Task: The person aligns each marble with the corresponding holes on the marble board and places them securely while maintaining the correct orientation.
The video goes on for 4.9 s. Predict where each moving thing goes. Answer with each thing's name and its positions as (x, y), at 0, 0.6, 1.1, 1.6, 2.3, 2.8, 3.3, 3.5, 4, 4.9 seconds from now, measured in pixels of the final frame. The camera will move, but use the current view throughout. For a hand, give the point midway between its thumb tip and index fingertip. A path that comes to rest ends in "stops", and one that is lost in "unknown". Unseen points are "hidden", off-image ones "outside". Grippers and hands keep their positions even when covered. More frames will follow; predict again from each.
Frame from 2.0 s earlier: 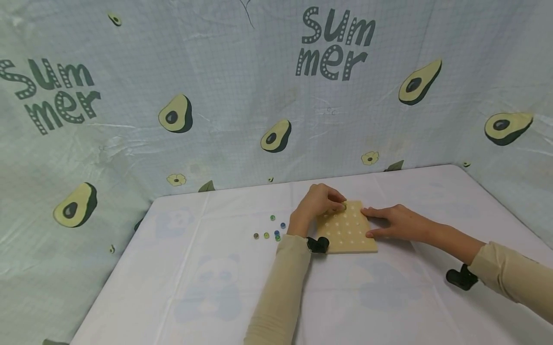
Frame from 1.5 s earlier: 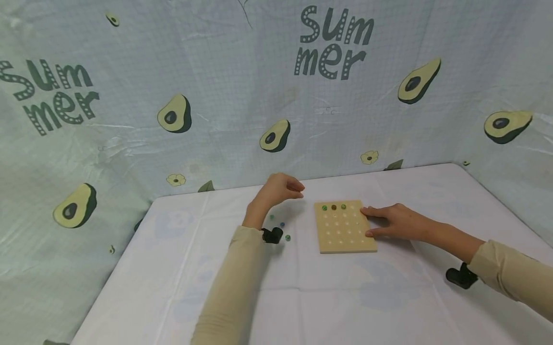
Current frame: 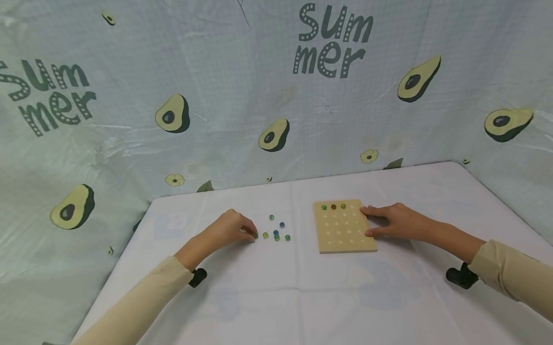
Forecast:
dark olive glass marble: (255, 236) (255, 234) (254, 227) (259, 222) (263, 218) (269, 216) (276, 214) (280, 214) (287, 211) (310, 202)
left hand: (252, 239) (252, 236) (250, 228) (255, 224) (260, 220) (267, 219) (273, 216) (276, 216) (284, 211) (306, 203)

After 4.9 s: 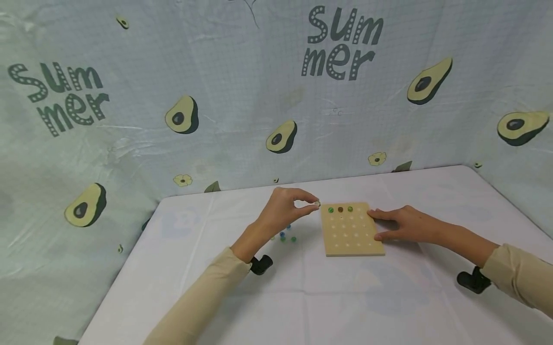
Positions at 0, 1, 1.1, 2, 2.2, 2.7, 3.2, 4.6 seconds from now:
dark olive glass marble: (317, 204) (345, 191) (349, 188) (360, 192) (360, 195) (358, 203) (359, 206) (360, 208)
left hand: (314, 205) (343, 192) (346, 190) (358, 192) (357, 196) (355, 203) (356, 205) (285, 202)

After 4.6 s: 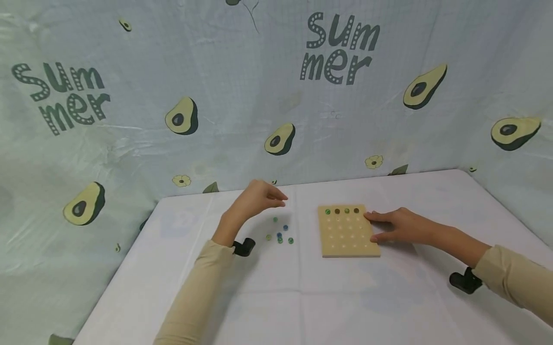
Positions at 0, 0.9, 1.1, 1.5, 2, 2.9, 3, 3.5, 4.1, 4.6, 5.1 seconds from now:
green glass marble: (275, 219) (275, 219) (275, 219) (275, 219) (276, 220) (272, 208) (270, 208) (268, 209) (267, 211) (274, 212) (282, 213)
left hand: (283, 203) (271, 218) (270, 219) (271, 220) (273, 222) (269, 210) (267, 209) (265, 209) (265, 212) (271, 214) (279, 216)

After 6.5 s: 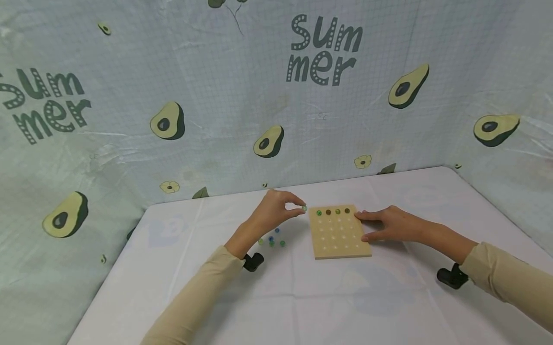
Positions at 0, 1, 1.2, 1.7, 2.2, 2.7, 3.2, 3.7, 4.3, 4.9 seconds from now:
green glass marble: (304, 208) (315, 217) (317, 218) stops
left hand: (301, 209) (311, 218) (313, 221) (314, 219) (315, 219) (316, 219) (317, 219) (297, 214) (256, 237) (258, 243)

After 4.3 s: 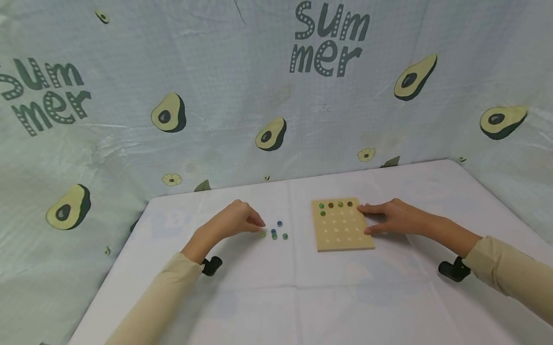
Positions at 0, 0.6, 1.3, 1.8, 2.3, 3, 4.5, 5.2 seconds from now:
yellow-green glass marble: (263, 233) (263, 233) (263, 232) (262, 228) (262, 224) (266, 219) (284, 214) (295, 212)
left hand: (259, 230) (261, 236) (260, 235) (258, 229) (259, 225) (262, 221) (280, 216) (292, 214)

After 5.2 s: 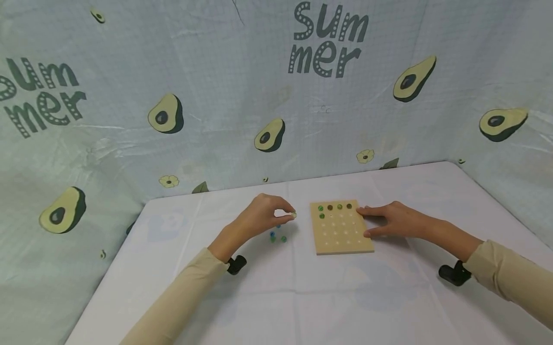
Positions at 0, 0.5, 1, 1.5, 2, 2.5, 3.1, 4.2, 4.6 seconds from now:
yellow-green glass marble: (294, 215) (303, 212) (316, 209) (324, 206) (329, 207) (331, 209) (331, 213) stops
left hand: (290, 216) (300, 214) (312, 210) (321, 207) (325, 209) (327, 210) (329, 214) (314, 202) (275, 215)

